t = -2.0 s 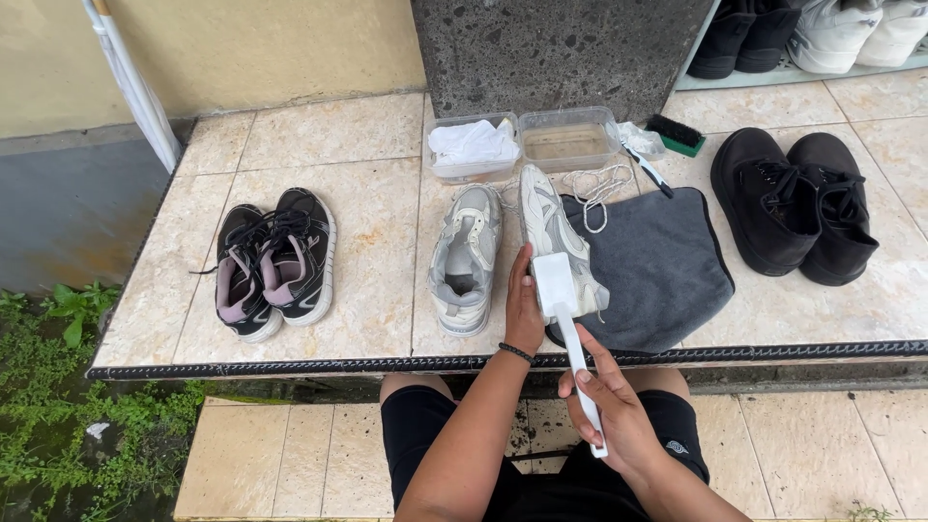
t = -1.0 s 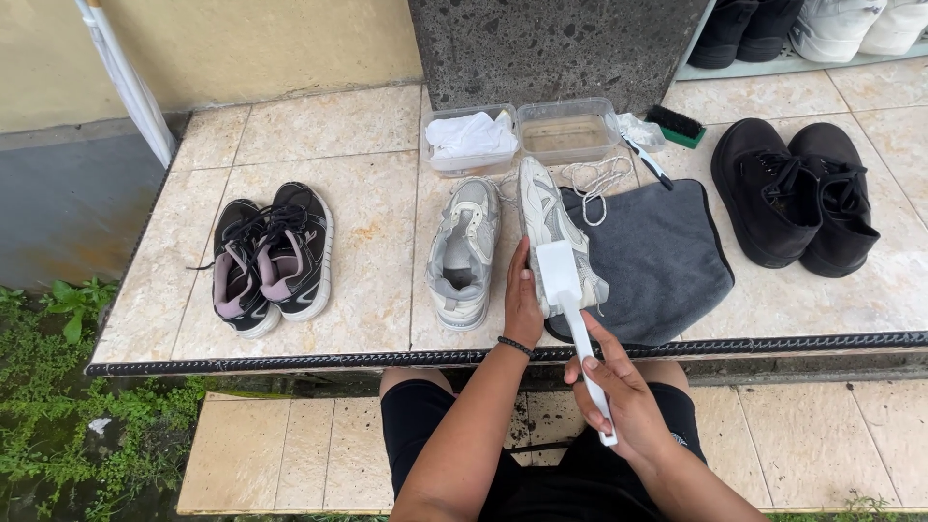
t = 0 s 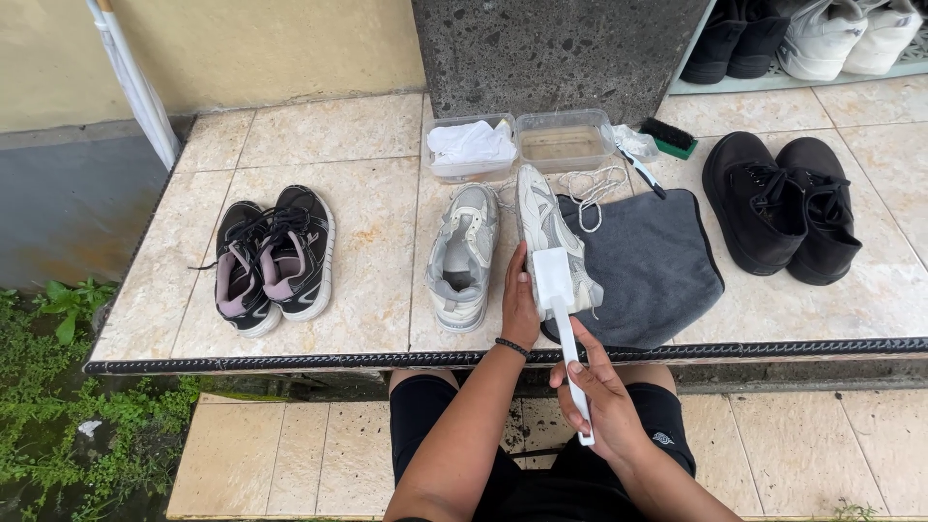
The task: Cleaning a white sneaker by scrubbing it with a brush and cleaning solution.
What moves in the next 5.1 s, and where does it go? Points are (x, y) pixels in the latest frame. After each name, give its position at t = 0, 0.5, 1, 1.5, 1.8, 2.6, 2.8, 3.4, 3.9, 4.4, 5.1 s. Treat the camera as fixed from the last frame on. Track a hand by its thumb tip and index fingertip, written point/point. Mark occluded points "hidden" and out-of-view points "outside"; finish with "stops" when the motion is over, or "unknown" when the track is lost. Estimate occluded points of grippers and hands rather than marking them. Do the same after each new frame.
white long-handled scrub brush: (563, 323) (559, 293) (577, 302) (576, 318) (579, 296) (589, 163) (569, 150) (570, 150) (577, 122) (573, 137) (558, 310)
right hand: (573, 363)/(569, 319) (571, 326)/(566, 288) (591, 341)/(587, 298) (588, 356)/(583, 314) (594, 334)/(587, 294) (597, 181)/(597, 159) (576, 156)/(575, 141) (571, 153)/(575, 141) (572, 133)/(566, 131) (581, 150)/(557, 151) (570, 334)/(560, 314)

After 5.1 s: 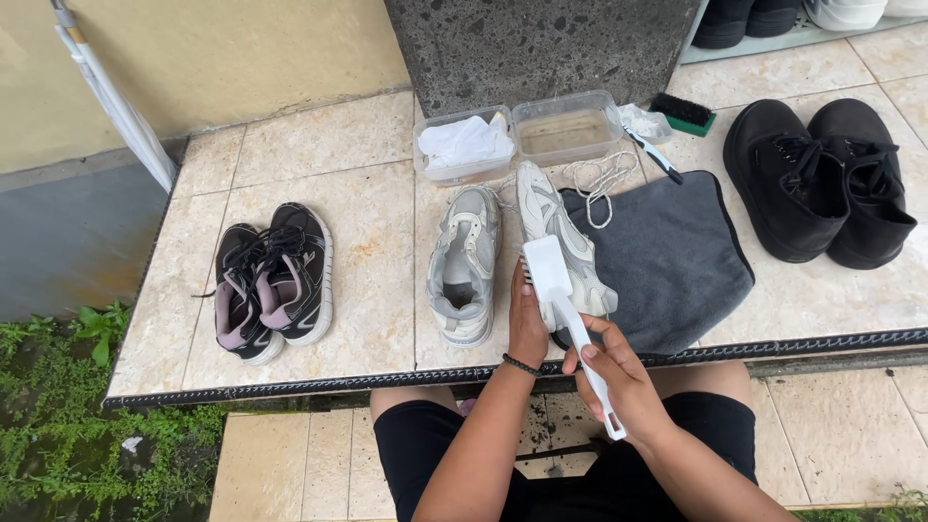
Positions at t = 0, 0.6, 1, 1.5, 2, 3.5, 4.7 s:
white long-handled scrub brush: (570, 319) (571, 271) (582, 331) (572, 292) (584, 286) (585, 211) (577, 253)
left hand: (524, 287)/(522, 257) (524, 290)/(520, 250) (523, 288)/(523, 250) (525, 283)/(523, 250) (529, 289)/(522, 251) (578, 319)/(521, 263) (576, 315)/(526, 263)
right hand: (584, 346)/(572, 322) (586, 311)/(574, 273) (594, 371)/(574, 338) (586, 331)/(578, 284) (598, 324)/(591, 278) (601, 242)/(594, 201) (589, 284)/(584, 243)

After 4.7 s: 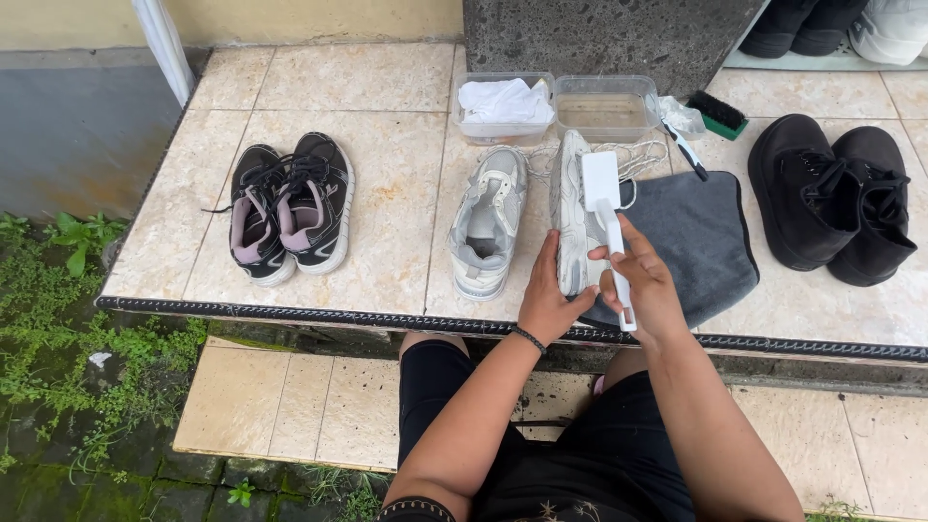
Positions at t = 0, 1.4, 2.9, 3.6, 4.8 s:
white long-handled scrub brush: (610, 226) (594, 231) (584, 283) (592, 277) (598, 277)
right hand: (617, 257)/(617, 218) (605, 263)/(602, 224) (588, 319)/(591, 270) (602, 312)/(602, 269) (605, 314)/(606, 270)

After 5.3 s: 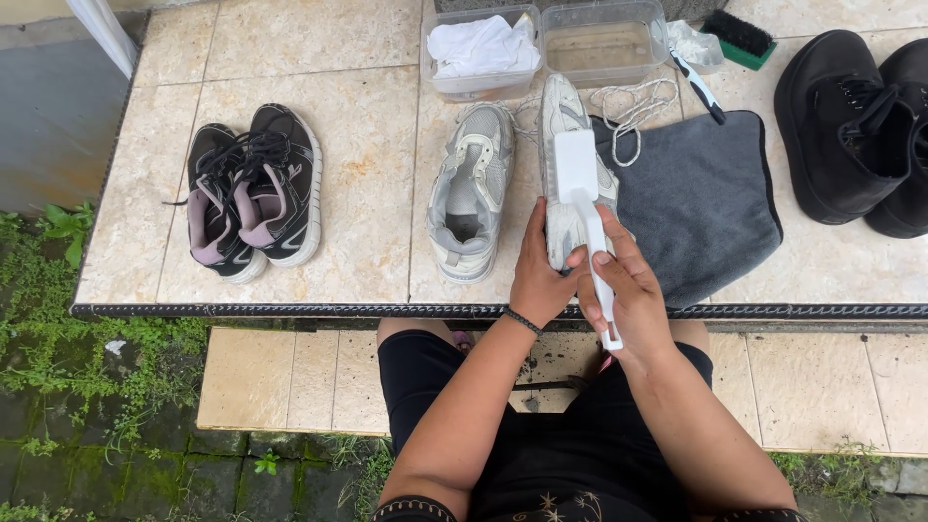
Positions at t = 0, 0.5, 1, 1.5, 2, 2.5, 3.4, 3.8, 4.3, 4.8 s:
white long-handled scrub brush: (589, 220) (596, 253) (597, 246) (599, 214) (597, 289) (579, 250) (612, 282) (578, 167) (605, 259) (578, 245)
right hand: (599, 257)/(598, 207) (609, 297)/(608, 241) (604, 284)/(605, 234) (603, 259)/(606, 206) (607, 333)/(607, 278) (586, 289)/(586, 238) (624, 318)/(619, 264) (591, 199)/(589, 153) (617, 292)/(614, 240) (582, 285)/(584, 230)

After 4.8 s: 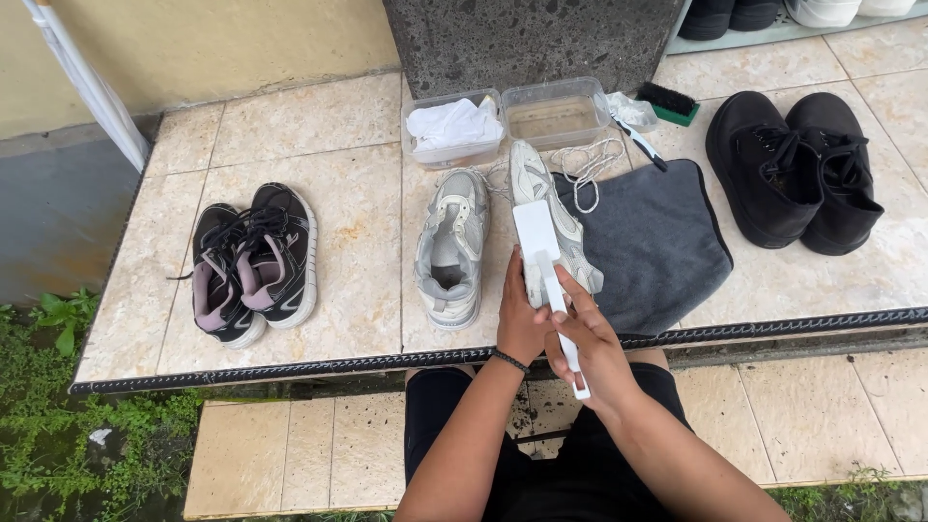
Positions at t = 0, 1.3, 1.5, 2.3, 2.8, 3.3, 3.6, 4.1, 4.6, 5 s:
white long-handled scrub brush: (551, 281) (551, 279) (556, 282) (564, 265) (564, 288) (553, 259) (565, 293) (552, 268) (566, 250) (574, 309)
right hand: (558, 316)/(555, 268) (559, 317)/(560, 267) (565, 319)/(565, 268) (568, 303)/(572, 252) (567, 324)/(571, 274) (560, 292)/(559, 249) (570, 328)/(572, 277) (557, 303)/(556, 257) (574, 286)/(571, 239) (584, 347)/(575, 300)

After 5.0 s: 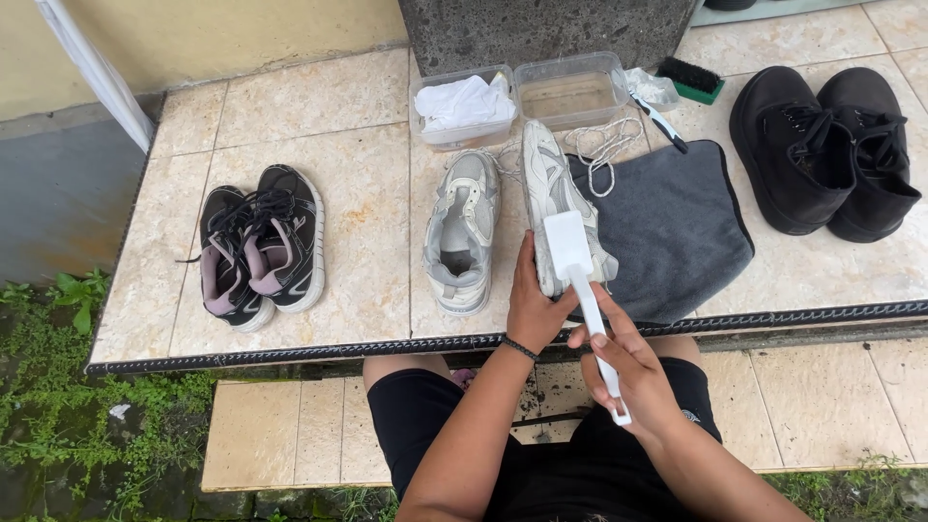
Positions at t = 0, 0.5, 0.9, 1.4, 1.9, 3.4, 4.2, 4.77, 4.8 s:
white long-handled scrub brush: (586, 297) (568, 194) (601, 289) (566, 226) (588, 235) (566, 240) (569, 257) (569, 241) (568, 246)
right hand: (596, 336)/(587, 287) (578, 221)/(575, 181) (614, 330)/(609, 277) (575, 256)/(571, 213) (596, 282)/(595, 222) (577, 275)/(571, 232) (581, 294)/(575, 250) (581, 277)/(574, 235) (578, 282)/(571, 239)

